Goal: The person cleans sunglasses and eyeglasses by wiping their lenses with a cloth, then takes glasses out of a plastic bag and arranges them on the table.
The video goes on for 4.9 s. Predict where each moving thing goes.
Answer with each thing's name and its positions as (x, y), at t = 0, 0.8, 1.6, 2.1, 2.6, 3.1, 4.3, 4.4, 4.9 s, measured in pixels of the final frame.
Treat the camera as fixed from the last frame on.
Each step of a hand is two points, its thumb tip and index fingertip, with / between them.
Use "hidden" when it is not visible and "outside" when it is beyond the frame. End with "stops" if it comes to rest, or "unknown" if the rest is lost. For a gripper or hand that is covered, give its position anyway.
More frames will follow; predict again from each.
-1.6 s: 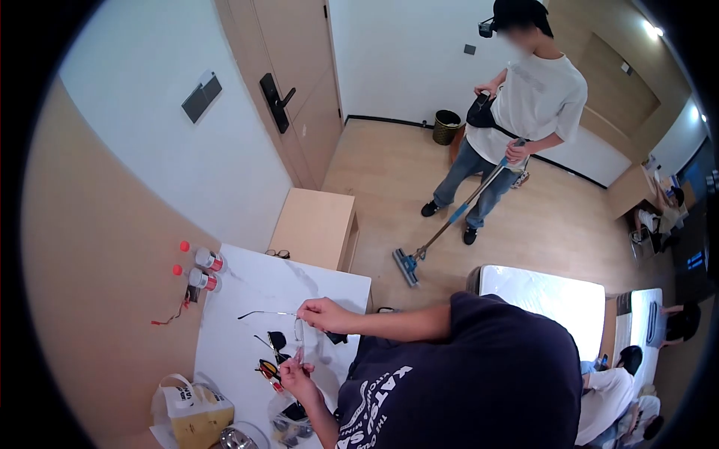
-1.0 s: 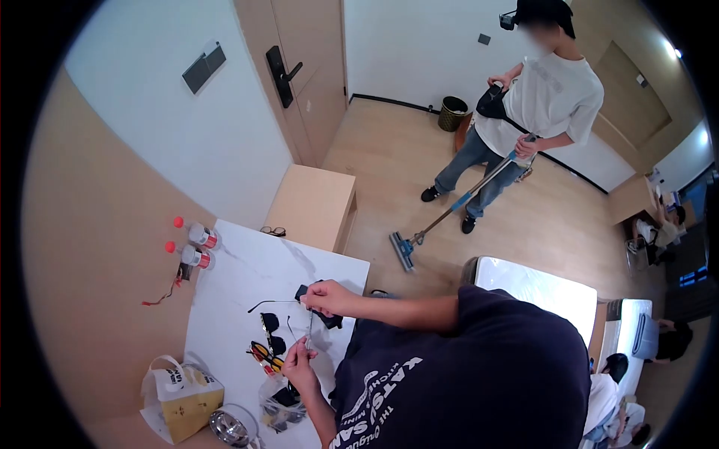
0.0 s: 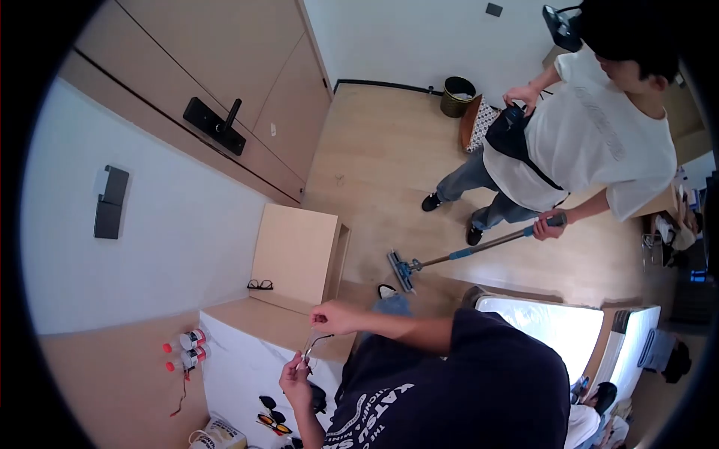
clear thin-framed eyeglasses: (308, 346) (306, 345) outside outside hidden hidden hidden hidden hidden
black sunglasses: (273, 409) (273, 409) (273, 409) (273, 409) (273, 409) (281, 407) (300, 417) (300, 416) (288, 422)
dark gray and purple cloth: (315, 397) (315, 397) (315, 397) (315, 397) (315, 397) (315, 397) (315, 397) (315, 397) (301, 388)
left hand: (301, 363)/(301, 359) (305, 366)/(303, 364) outside outside outside (282, 423)/(278, 420) (297, 433)/(293, 430) (297, 432)/(294, 430) (275, 441)/(277, 437)
right hand: (316, 327)/(317, 325) (308, 326)/(310, 323) (288, 435)/(297, 432) outside/(294, 448) (293, 411)/(293, 411) (299, 416)/(299, 416) (291, 420)/(289, 418) (289, 417)/(288, 415) (299, 413)/(278, 401)

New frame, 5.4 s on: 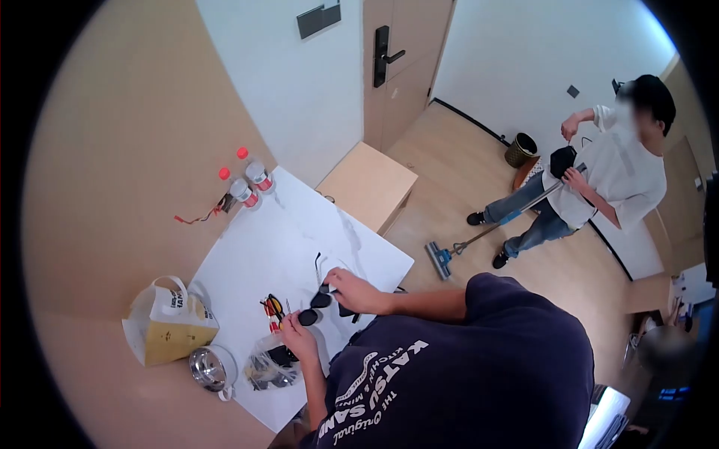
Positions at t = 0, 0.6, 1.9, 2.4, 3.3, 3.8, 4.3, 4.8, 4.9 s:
black sunglasses: (315, 308) (320, 315) (311, 315) (305, 310) (307, 322) (283, 300) (292, 291) stops
dark gray and purple cloth: (343, 302) (343, 321) (341, 318) (314, 321) (325, 323) (337, 277) (314, 306) (309, 300) (309, 285)
left hand: (292, 316)/(295, 313) (299, 319)/(303, 316) (286, 323)/(293, 320) (283, 324)/(282, 320) (279, 329)/(281, 321) (268, 330)/(270, 319) (284, 323)/(286, 313) (289, 320)/(292, 308) (291, 321)/(294, 308)
right hand: (339, 295)/(328, 284) (335, 315)/(328, 312) (332, 314)/(330, 311) (311, 333)/(302, 327) (310, 331)/(297, 330) (329, 266)/(317, 273) (311, 315)/(289, 309) (307, 310)/(282, 308) (307, 293)/(283, 288)

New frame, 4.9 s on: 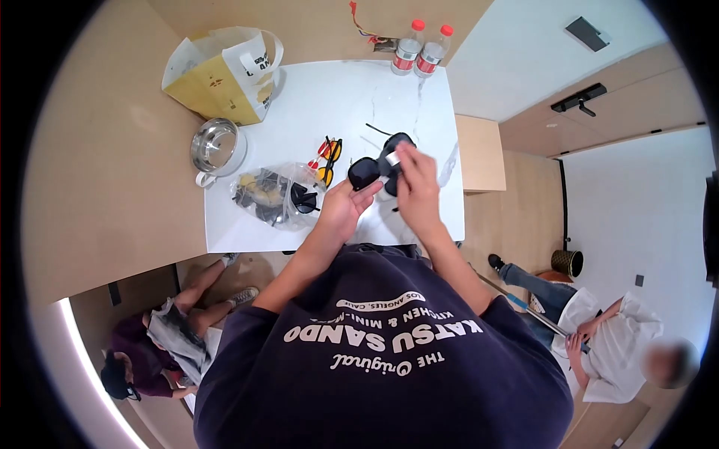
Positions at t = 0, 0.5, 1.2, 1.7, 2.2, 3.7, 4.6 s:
black sunglasses: (380, 161) (382, 157) (383, 165) (395, 181) (423, 217) (471, 229) (316, 194)
dark gray and purple cloth: (394, 169) (370, 176) (365, 187) (410, 184) stops
left hand: (352, 179)/(367, 172) (356, 180)/(366, 182) (352, 185)/(362, 186) (359, 183)/(365, 184) (400, 211)/(401, 207) (452, 221)/(453, 217) (340, 190)/(341, 188)
right hand: (406, 174)/(399, 148) (387, 190)/(372, 167) (375, 205)/(358, 187) (438, 174)/(418, 176) (459, 205)/(446, 201) (501, 222)/(488, 222) (320, 194)/(313, 180)

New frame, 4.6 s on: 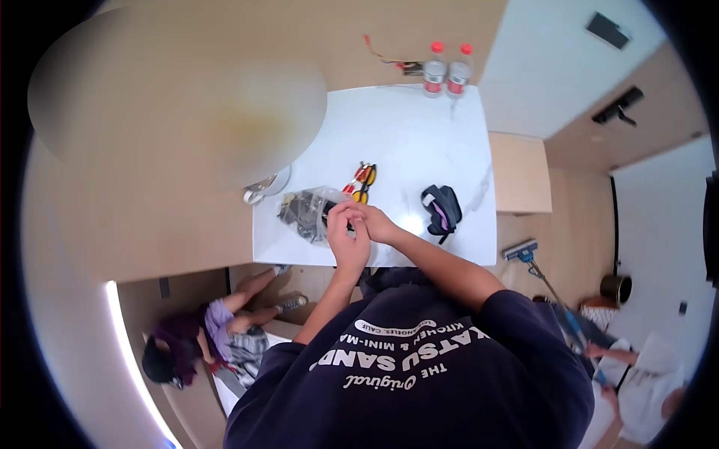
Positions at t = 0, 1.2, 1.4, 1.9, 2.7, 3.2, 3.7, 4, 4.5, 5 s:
yellow-lens sunglasses: (367, 184) (382, 183) (403, 210) (414, 221) (446, 238) (439, 246) (441, 230) (436, 227) (430, 219) (415, 192)
left hand: (358, 217)/(358, 214) (383, 167)/(381, 167) (400, 196)/(398, 194) (411, 214)/(411, 208) (404, 199)/(437, 219) (428, 237)/(430, 231) (424, 210)/(425, 207) (417, 204)/(418, 203) (407, 191)/(409, 189) (383, 177)/(385, 175)
right hand: (350, 217)/(346, 204) (433, 251)/(430, 252) (411, 243)/(420, 229) (416, 243)/(421, 239) (457, 246)/(460, 245) (461, 247)/(462, 251) (471, 228)/(472, 235) (469, 227)/(470, 229) (463, 228)/(464, 231) (446, 214)/(467, 193)

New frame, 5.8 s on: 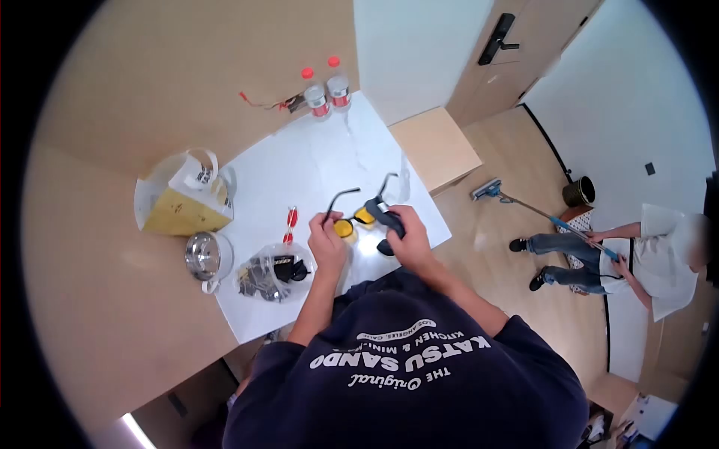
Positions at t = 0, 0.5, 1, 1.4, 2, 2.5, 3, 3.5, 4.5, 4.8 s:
yellow-lens sunglasses: (354, 221) (348, 227) (357, 225) (360, 232) (370, 232) (370, 231) (369, 234) (376, 242) (372, 245) (379, 239)
dark gray and purple cloth: (386, 223) (358, 222) (370, 220) (369, 224) (364, 227) (357, 231) (365, 234) (374, 242) (370, 244) (375, 238)
left hand: (329, 221)/(327, 216) (326, 222)/(324, 214) (332, 215)/(333, 209) (334, 220)/(335, 217) (349, 219)/(348, 214) (346, 217)/(348, 214) (357, 225)/(359, 219) (361, 231)/(359, 236) (354, 229)/(356, 227) (361, 228)/(361, 228)
right hand: (394, 230)/(392, 211) (377, 243)/(368, 223) (387, 244)/(378, 222) (384, 244)/(375, 230) (380, 247)/(373, 230) (376, 253)/(365, 235) (380, 250)/(374, 236) (379, 252)/(376, 241) (373, 257)/(369, 245) (373, 246)/(373, 236)

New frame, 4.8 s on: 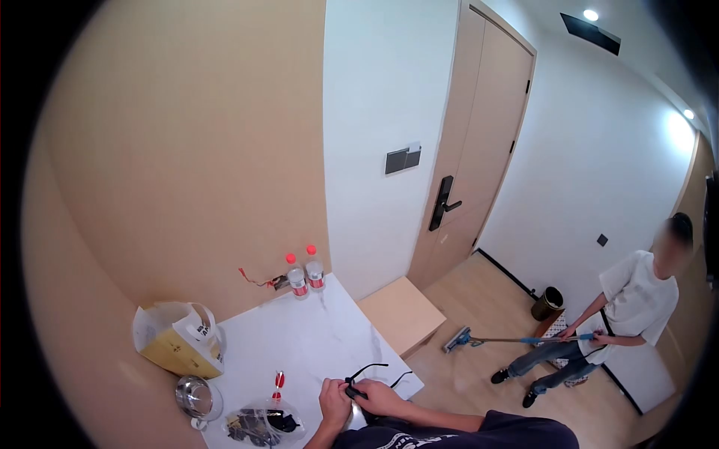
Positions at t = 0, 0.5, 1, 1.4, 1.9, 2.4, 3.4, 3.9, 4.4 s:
yellow-lens sunglasses: (359, 392) (357, 391) (362, 390) (356, 390) (356, 393) (349, 390) (342, 387) (348, 389) (339, 377)
left hand: (344, 385)/(343, 385) (343, 385)/(342, 385) (349, 385)/(349, 385) (348, 384)/(345, 387) (346, 386)/(344, 387) (337, 383)/(336, 385) (325, 379)/(325, 381) (333, 383)/(333, 385) (318, 373)/(324, 374)

